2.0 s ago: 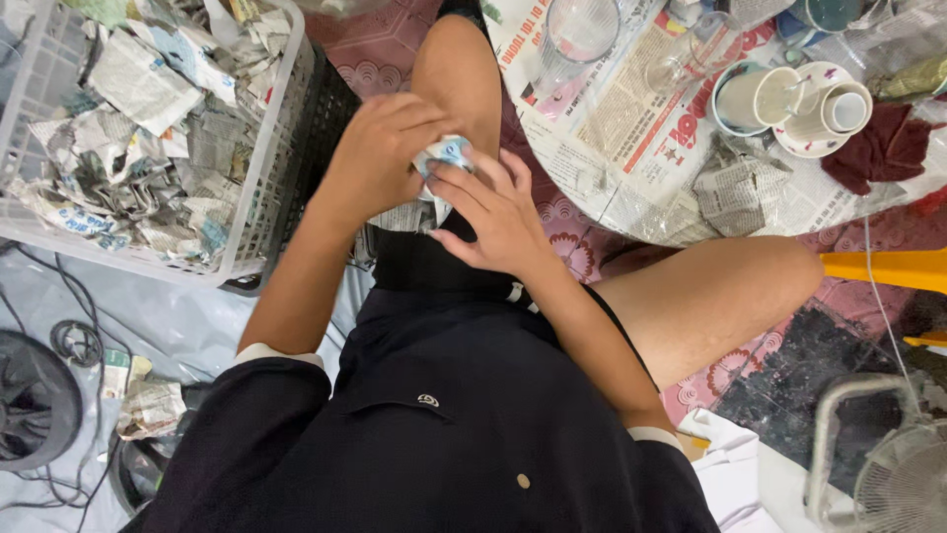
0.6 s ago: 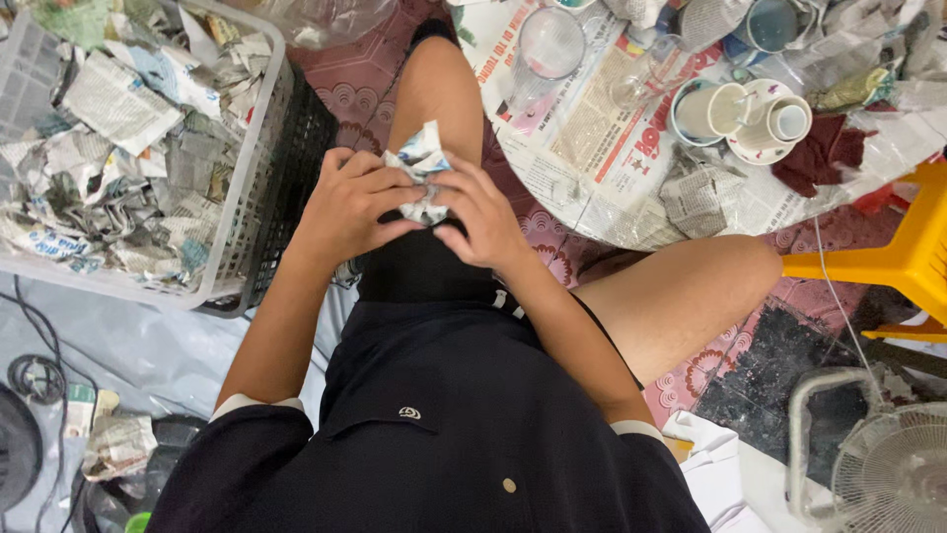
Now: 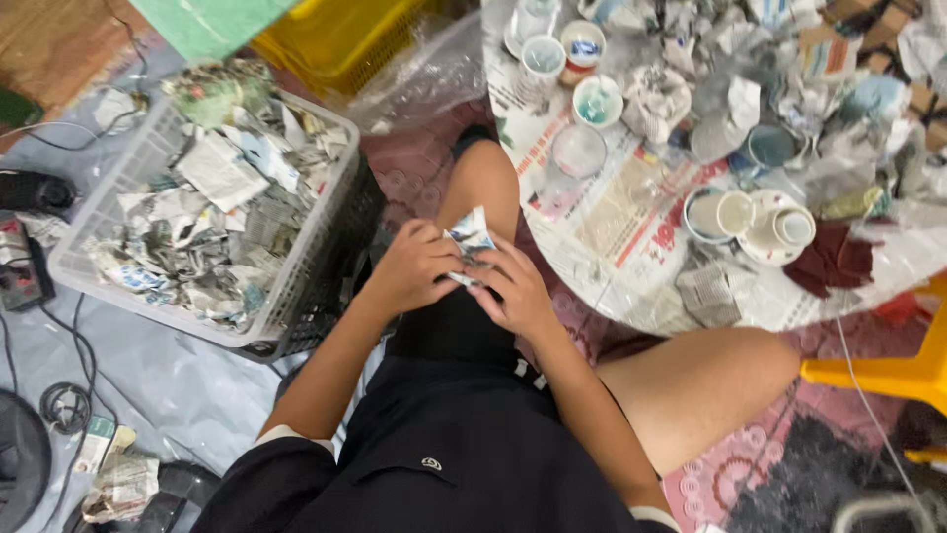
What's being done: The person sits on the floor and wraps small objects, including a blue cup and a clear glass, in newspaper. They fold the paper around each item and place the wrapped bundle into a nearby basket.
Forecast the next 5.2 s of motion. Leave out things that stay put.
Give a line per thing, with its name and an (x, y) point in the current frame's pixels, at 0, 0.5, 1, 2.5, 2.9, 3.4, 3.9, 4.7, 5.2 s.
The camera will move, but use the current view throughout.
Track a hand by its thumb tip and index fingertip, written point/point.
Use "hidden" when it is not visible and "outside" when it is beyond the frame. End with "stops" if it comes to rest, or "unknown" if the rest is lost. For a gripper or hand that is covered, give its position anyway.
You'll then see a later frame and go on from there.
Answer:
small newspaper-wrapped bundle: (469, 244) (474, 253) (474, 243) (649, 33) (658, 7) hidden hidden hidden hidden
left hand: (456, 282)/(460, 272) (461, 292)/(458, 272) (466, 299)/(455, 253) (573, 257)/(582, 241) (552, 298)/(559, 286) (478, 302)/(480, 292) (359, 291)/(358, 283) (277, 255)/(262, 252) (269, 259)/(243, 268)
right hand: (473, 290)/(471, 273) (491, 283)/(493, 272) (494, 284)/(479, 267) (653, 64)/(655, 48) (590, 166)/(582, 151) (381, 287)/(367, 271) (386, 295)/(373, 294) (375, 310)/(362, 311) (384, 302)/(371, 302)

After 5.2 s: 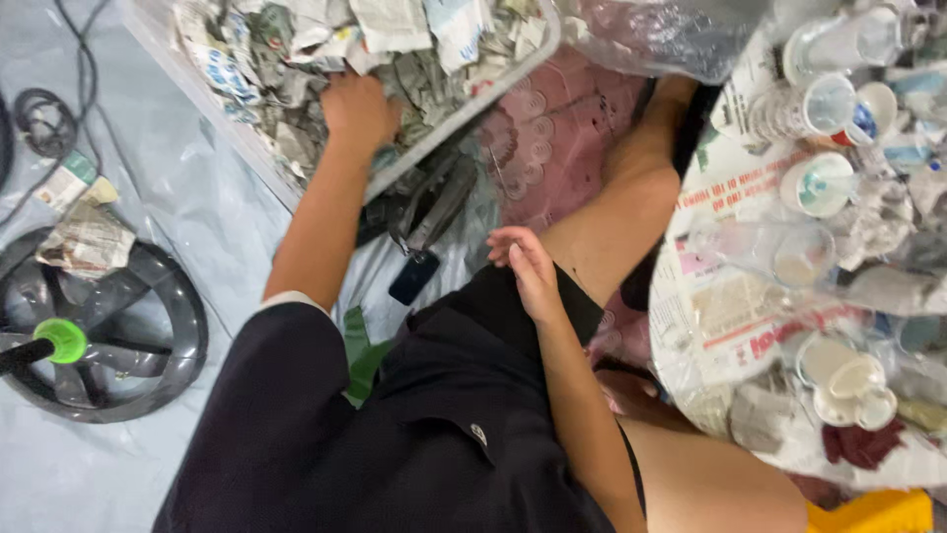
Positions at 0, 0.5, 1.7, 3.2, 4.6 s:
newspaper sheet with blue headline: (379, 136) (394, 108) (661, 372) (643, 363) (711, 406)
left hand: (397, 104)/(365, 96) (382, 121)/(388, 99) (656, 391)/(694, 345) (648, 329)/(647, 319) (676, 454)/(699, 443)
right hand: (512, 246)/(494, 232) (505, 245)/(498, 233) (657, 362)/(663, 385) (688, 380)/(661, 364) (694, 409)/(744, 446)

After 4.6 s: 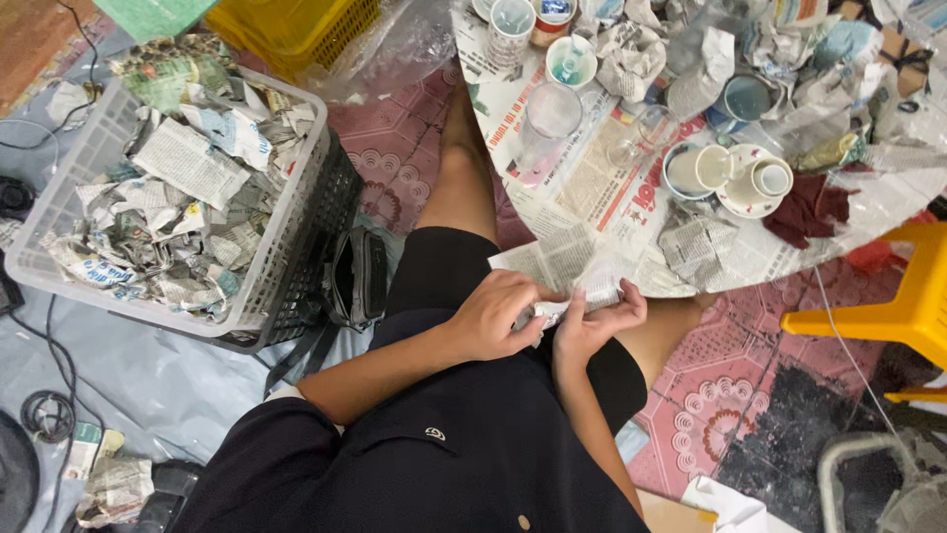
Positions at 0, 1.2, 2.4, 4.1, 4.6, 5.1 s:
newspaper sheet with blue headline: (562, 274) (524, 275) (454, 245) (458, 245) (464, 239) (467, 242)
left hand: (541, 322)/(549, 301) (521, 312)/(546, 291) (392, 211)/(386, 206) (485, 267)/(488, 222) (489, 262)/(495, 222) (495, 260)/(499, 223)
right hand: (580, 291)/(628, 289) (556, 314)/(530, 289) (536, 245)/(535, 240) (628, 103)/(637, 104) (597, 133)/(619, 109) (577, 107)/(563, 102)

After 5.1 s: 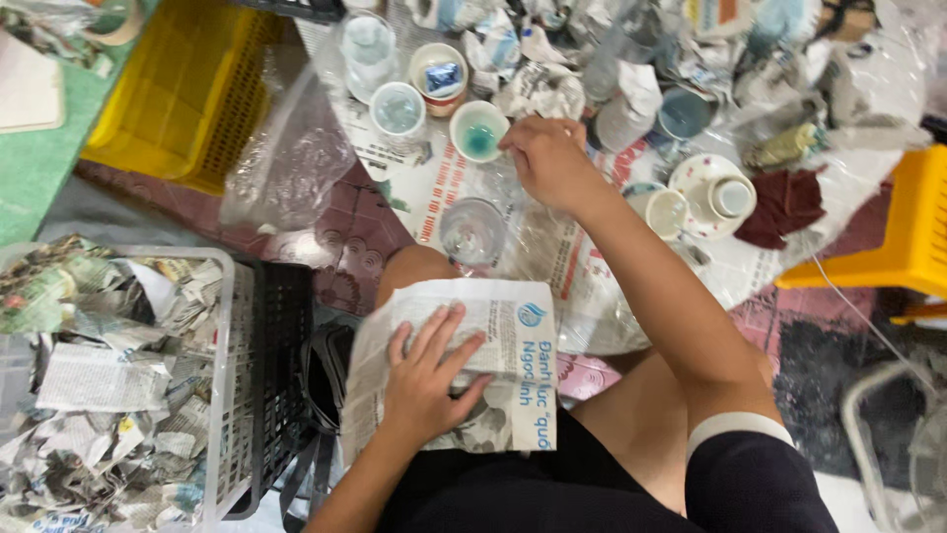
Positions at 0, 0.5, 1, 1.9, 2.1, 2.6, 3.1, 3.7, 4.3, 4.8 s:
newspaper sheet with blue headline: (451, 370) (451, 369) (453, 368) (442, 357) (433, 348) (489, 371) (478, 351) (433, 374) (435, 387) (428, 394)
white cup with blue interior: (478, 132) (483, 128) (482, 100) (444, 387) (446, 391) (440, 388) (433, 386) hidden hidden hidden
left hand: (487, 378)/(479, 338) (482, 374)/(475, 335) (485, 374)/(478, 339) (317, 337)/(300, 312) (340, 323)/(341, 312) (464, 431)/(462, 410) (443, 400)/(434, 389) (443, 422)/(443, 419) (419, 357)/(430, 338) (411, 365)/(423, 347)
right hand: (524, 154)/(505, 151) (489, 178)/(476, 181) (494, 133)/(483, 125) (469, 402)/(447, 399) (473, 401)/(451, 398) (480, 413)/(477, 395) (518, 307)/(535, 268) (451, 410)/(442, 368) (465, 405)/(479, 354) (463, 382)/(464, 390)

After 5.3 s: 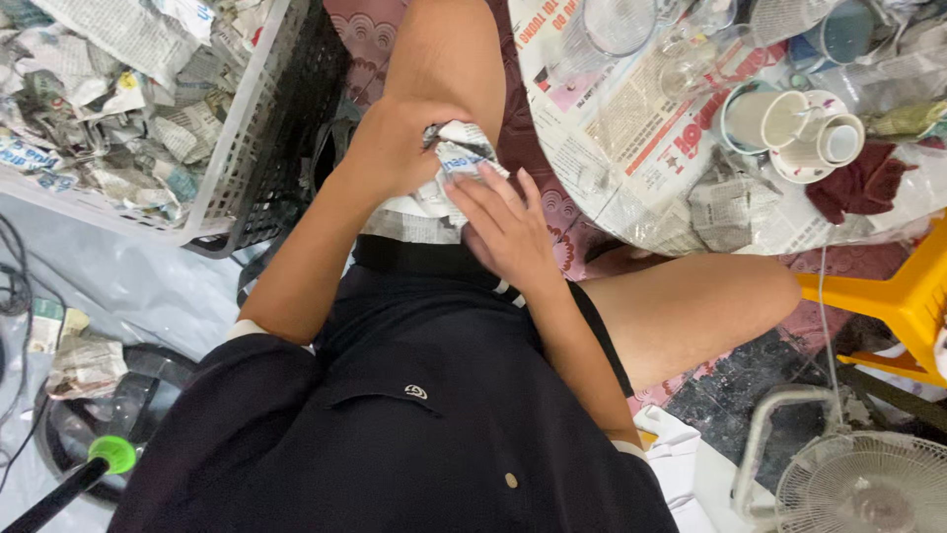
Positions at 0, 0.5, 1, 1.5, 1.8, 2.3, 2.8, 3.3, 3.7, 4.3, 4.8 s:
newspaper sheet with blue headline: (441, 181) (437, 186) (456, 172) (477, 172) (482, 181) (476, 177) (476, 171) (481, 157) (494, 159) (709, 197) (827, 31)
left hand: (456, 150)/(467, 119) (394, 159)/(389, 160) (449, 207)/(441, 217) (462, 239)/(466, 200) (456, 247)/(471, 207) (466, 228)/(453, 218) (462, 214)/(460, 200) (458, 206)/(462, 190) (473, 208)/(478, 189) (739, 196)/(814, 147) (727, 184)/(805, 128)
right hand: (466, 228)/(450, 191) (480, 207)/(456, 189) (476, 210)/(464, 199) (486, 218)/(485, 188) (488, 224)/(477, 200) (466, 234)/(465, 208) (474, 217)/(466, 194) (470, 212)/(471, 193) (492, 211)/(482, 187) (663, 226)/(688, 214) (793, 106)/(826, 79)

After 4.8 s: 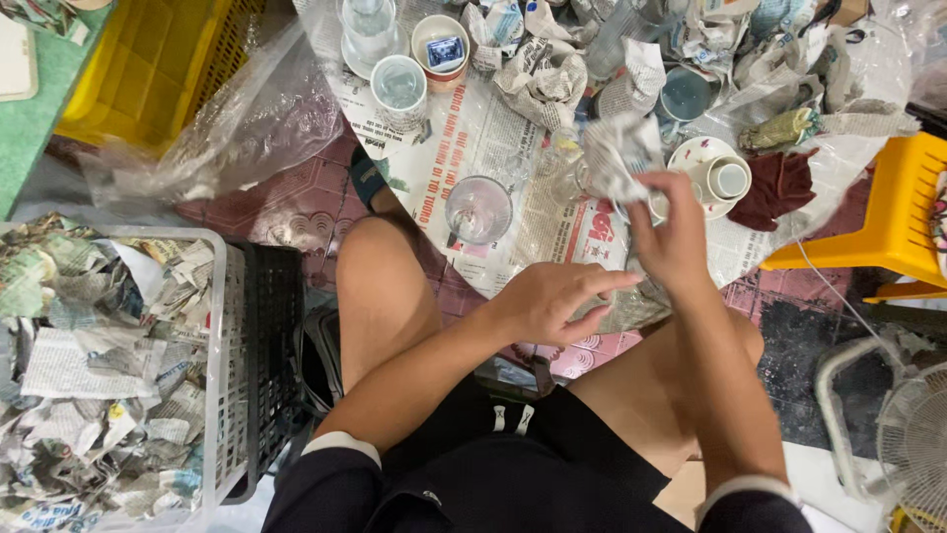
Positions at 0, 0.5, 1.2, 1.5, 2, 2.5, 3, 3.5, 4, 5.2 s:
newspaper sheet with blue headline: (621, 157) (573, 54) (506, 109) (506, 109) hidden hidden hidden hidden hidden hidden
crumpled newspaper piece: hidden hidden hidden hidden hidden (163, 392) (131, 403) (150, 420) (319, 386) (537, 337)
left hand: (605, 309)/(630, 274) (598, 303)/(624, 266) (568, 309)/(561, 274) (458, 370)/(457, 334) (231, 391)/(222, 379) (208, 396)/(182, 387) (135, 394)/(124, 400) (96, 401)/(104, 392) (253, 389)/(278, 361) (519, 314)/(516, 313)
right hand: (632, 202)/(643, 180) (556, 102)/(548, 72) (550, 261)/(527, 240) (424, 399)/(406, 353) (313, 455)/(298, 459) (328, 466)/(312, 458) (331, 461)/(314, 454) (330, 451)/(310, 444) (332, 389)/(325, 348) (554, 321)/(564, 313)

